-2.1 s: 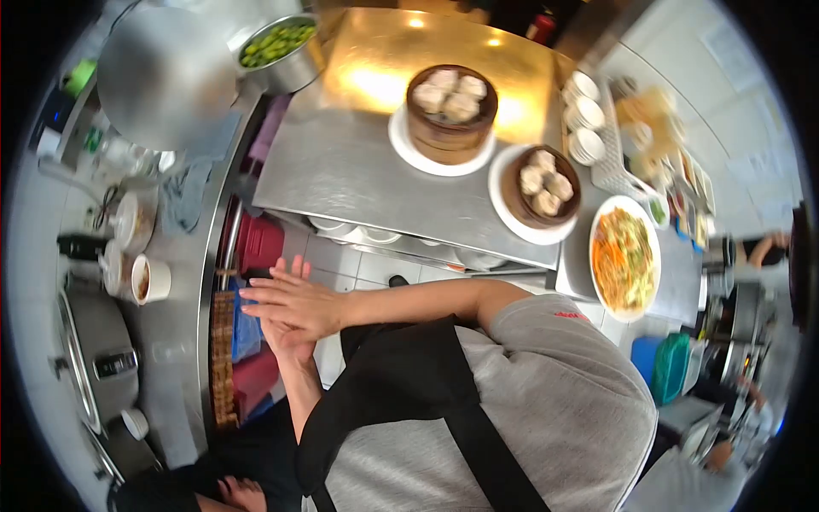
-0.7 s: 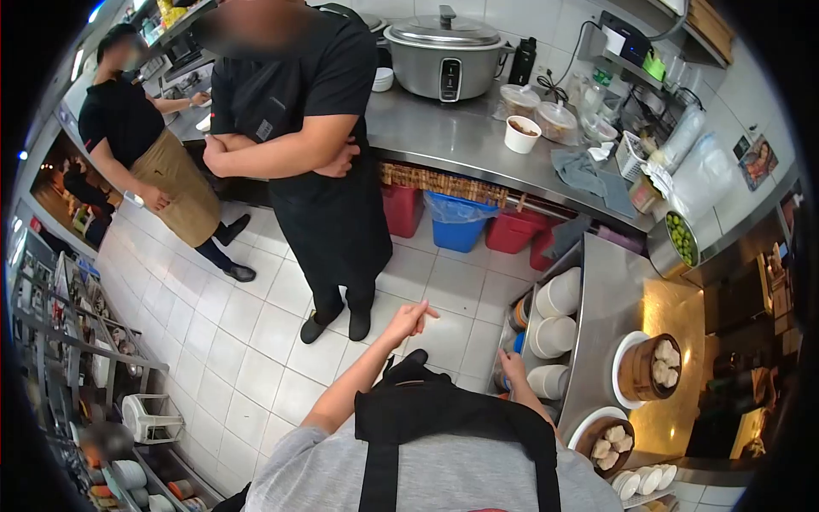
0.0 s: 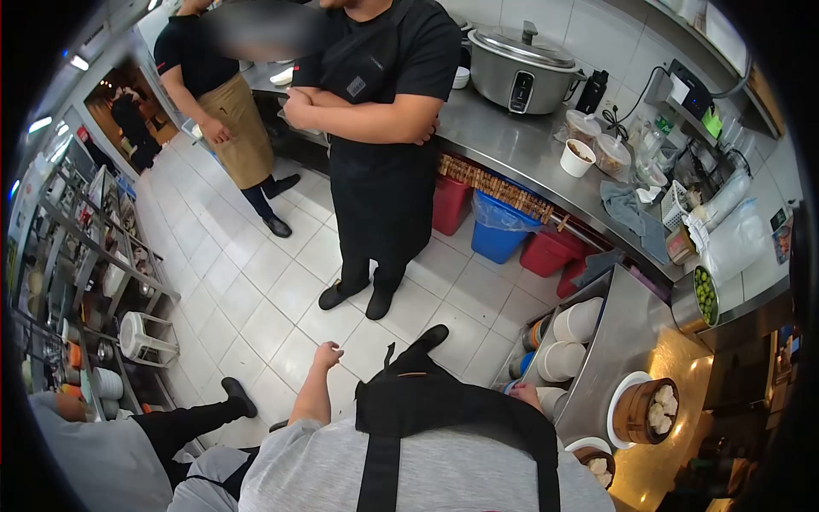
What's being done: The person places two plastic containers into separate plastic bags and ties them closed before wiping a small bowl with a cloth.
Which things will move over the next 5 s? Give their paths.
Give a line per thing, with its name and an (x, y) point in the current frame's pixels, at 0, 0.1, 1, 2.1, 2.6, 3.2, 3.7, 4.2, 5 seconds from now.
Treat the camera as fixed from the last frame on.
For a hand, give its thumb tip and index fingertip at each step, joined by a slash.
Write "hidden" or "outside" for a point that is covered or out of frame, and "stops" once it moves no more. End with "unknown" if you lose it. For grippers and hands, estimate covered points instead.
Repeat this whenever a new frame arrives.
left hand: (341, 348)/(337, 348) (340, 337)/(338, 339) (362, 393)/(358, 402) (355, 369)/(349, 377) (386, 336)/(383, 339) (419, 345)/(411, 348) (300, 379)/(295, 387) (271, 380)/(271, 381) (254, 385)/(255, 388)
right hand: (510, 384)/(512, 381) (510, 384)/(512, 382) (512, 371)/(512, 378) (516, 374)/(518, 380) (517, 383)/(517, 389) (519, 327)/(522, 333) (496, 377)/(496, 381) (414, 375)/(416, 379) (412, 380)/(415, 380)

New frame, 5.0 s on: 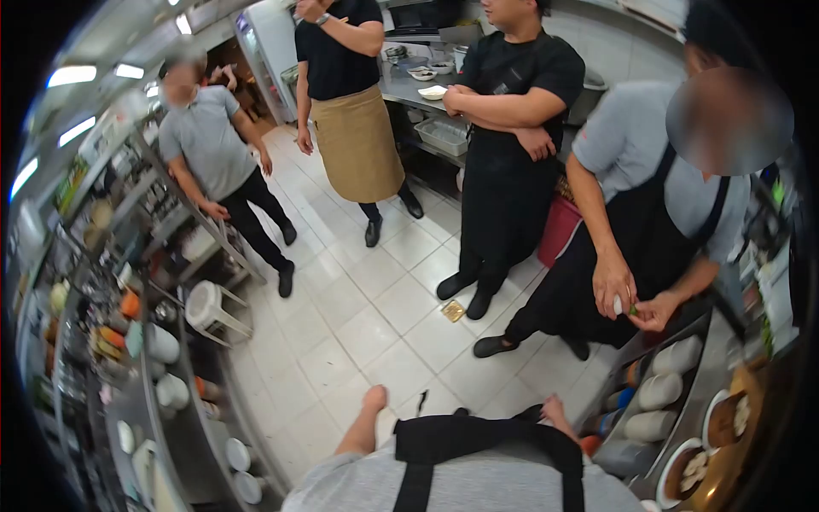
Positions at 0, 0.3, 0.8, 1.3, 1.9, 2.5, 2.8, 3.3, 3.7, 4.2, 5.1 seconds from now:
grey-blue wiping cloth: (723, 258) (723, 258) (723, 258) (723, 258) (719, 247) (672, 221) (635, 227) (648, 211) (687, 219) (691, 227) (705, 233)
left hand: (386, 385)/(382, 388) (435, 379)/(429, 372) (560, 388)/(561, 381) (521, 351)/(513, 348) (552, 294)/(544, 295) (546, 288)/(540, 294) (612, 236)/(605, 220) (645, 212)/(644, 205) (685, 235)/(684, 225) (684, 202)/(681, 199) (691, 211)/(690, 213)
right hand: (545, 397)/(545, 398) (559, 400)/(558, 408) (591, 416)/(586, 424) (644, 358)/(642, 361) (709, 258)/(712, 255) (663, 239)/(662, 231) (640, 220)/(637, 219) (650, 219)/(649, 215) (682, 223)/(674, 222) (677, 241)/(679, 226) (699, 236)/(704, 232)

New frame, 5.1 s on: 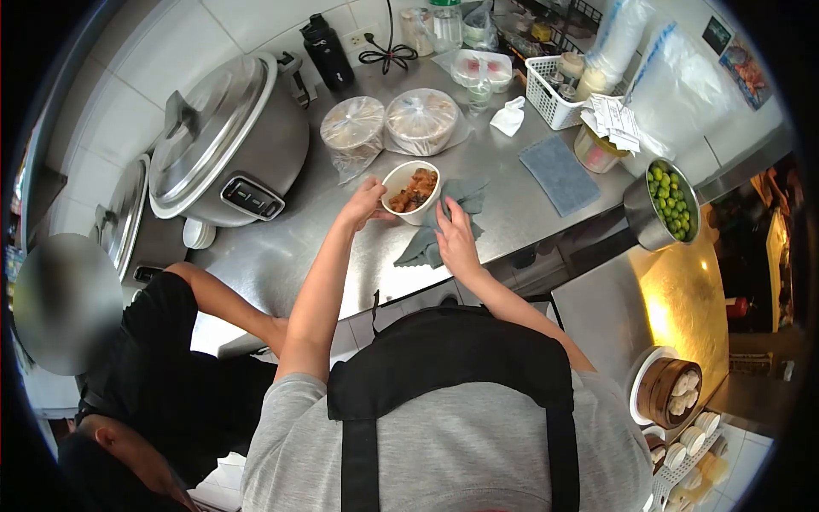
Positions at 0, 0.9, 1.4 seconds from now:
grey-blue wiping cloth: (444, 223) (477, 189) (516, 180)
white paper bowl of food: (411, 192) (432, 203) (436, 207)
left hand: (386, 185)/(388, 185) (407, 184)/(403, 185) (415, 194)/(415, 195)
right hand: (439, 225)/(441, 202) (478, 169)/(483, 156) (506, 232)/(510, 220)

